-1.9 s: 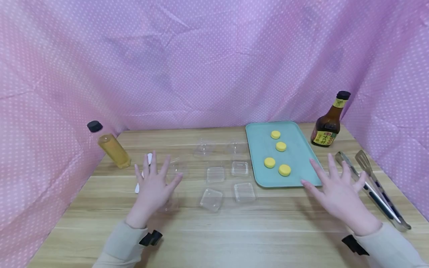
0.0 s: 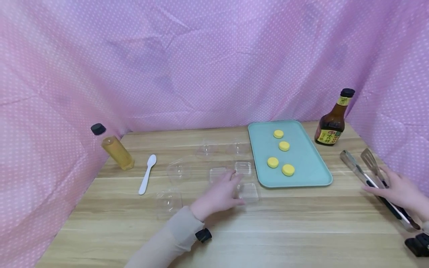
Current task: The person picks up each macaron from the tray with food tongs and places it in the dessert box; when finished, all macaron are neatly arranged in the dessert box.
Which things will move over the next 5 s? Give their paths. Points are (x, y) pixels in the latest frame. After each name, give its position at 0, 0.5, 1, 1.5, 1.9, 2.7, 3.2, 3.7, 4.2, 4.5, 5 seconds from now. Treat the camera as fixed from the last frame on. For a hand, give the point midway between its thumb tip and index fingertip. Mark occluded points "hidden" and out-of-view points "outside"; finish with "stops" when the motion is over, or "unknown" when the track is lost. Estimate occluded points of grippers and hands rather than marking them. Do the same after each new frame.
metal food tongs: (379, 188) (379, 189) (377, 187) (377, 180) (371, 177) (347, 174) (335, 174) stops
right hand: (375, 176) (378, 179) (377, 178) (377, 172) (367, 172) (335, 173) (324, 176) (319, 179) stops

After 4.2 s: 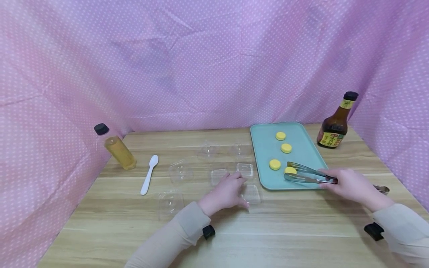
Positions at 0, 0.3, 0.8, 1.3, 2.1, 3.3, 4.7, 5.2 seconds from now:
metal food tongs: (335, 179) (336, 179) (335, 178) (334, 178) (321, 180) (299, 186) (296, 185) (301, 184)
yellow macaron: (290, 172) (291, 172) (290, 171) (288, 170) (273, 175) (255, 187) (249, 191) (249, 195)
right hand: (320, 180) (321, 180) (320, 178) (319, 177) (305, 181) (285, 190) (283, 189) (287, 188)

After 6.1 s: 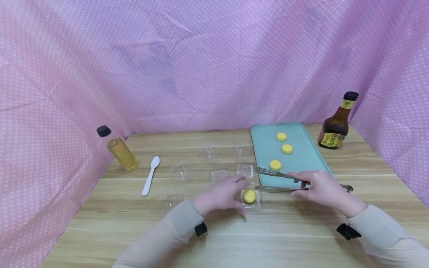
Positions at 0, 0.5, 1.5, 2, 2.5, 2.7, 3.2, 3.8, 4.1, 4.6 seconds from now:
metal food tongs: (304, 184) (305, 184) (306, 184) (312, 175) (320, 167) (321, 167) (319, 168) stops
left hand: (248, 197) (239, 170) (244, 168) stops
right hand: (290, 187) (292, 186) (293, 186) (299, 177) (306, 168) (306, 168) (305, 170) (305, 169) stops

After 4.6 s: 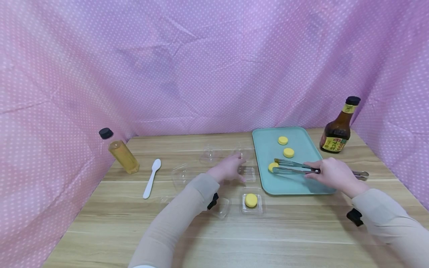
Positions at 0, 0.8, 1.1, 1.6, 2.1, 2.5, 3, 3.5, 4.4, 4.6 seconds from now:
metal food tongs: (319, 171) (316, 171) (316, 171) (312, 170) (304, 168) (295, 169) (288, 169) stops
yellow macaron: (273, 167) (275, 168) (274, 168) (269, 166) (262, 165) (254, 166) (248, 170) (246, 172) stops
left hand: (245, 171) (245, 171) (245, 171) (245, 171) (245, 171) (245, 172) (245, 171) (245, 172) (241, 167) (235, 167)
right hand: (305, 171) (303, 172) (302, 172) (298, 170) (291, 169) (282, 169) (275, 171) stops

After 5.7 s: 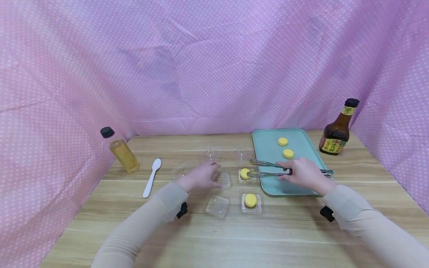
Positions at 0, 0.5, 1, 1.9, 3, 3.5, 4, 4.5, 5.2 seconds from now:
metal food tongs: (291, 171) (298, 168) (316, 162) (323, 157) (325, 158) (323, 156) (318, 154) (307, 156) (286, 161)
yellow macaron: (288, 153) (288, 153) (288, 153) (288, 153) (289, 153) (286, 151) (279, 149) (268, 152) (248, 159)
right hand: (278, 173) (285, 168) (303, 162) (313, 158) (313, 158) (312, 156) (305, 154) (294, 156) (274, 161)

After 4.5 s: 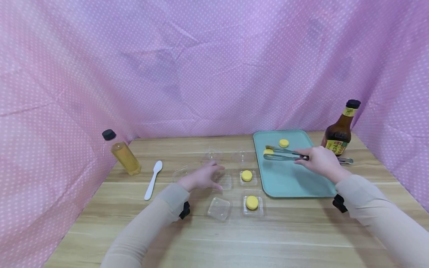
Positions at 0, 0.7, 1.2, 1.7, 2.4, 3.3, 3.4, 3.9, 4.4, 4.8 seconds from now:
metal food tongs: (308, 157) (288, 162) (278, 166) (268, 170) (259, 172) (261, 170) (266, 169) (288, 159) (309, 151) (315, 151)
yellow macaron: (269, 153) (249, 161) (240, 167) (231, 173) (224, 177) (223, 182) stops
right hand: (295, 157) (275, 162) (265, 167) (257, 172) (248, 176) (251, 172) (254, 170) (274, 160) (299, 150) (304, 148)

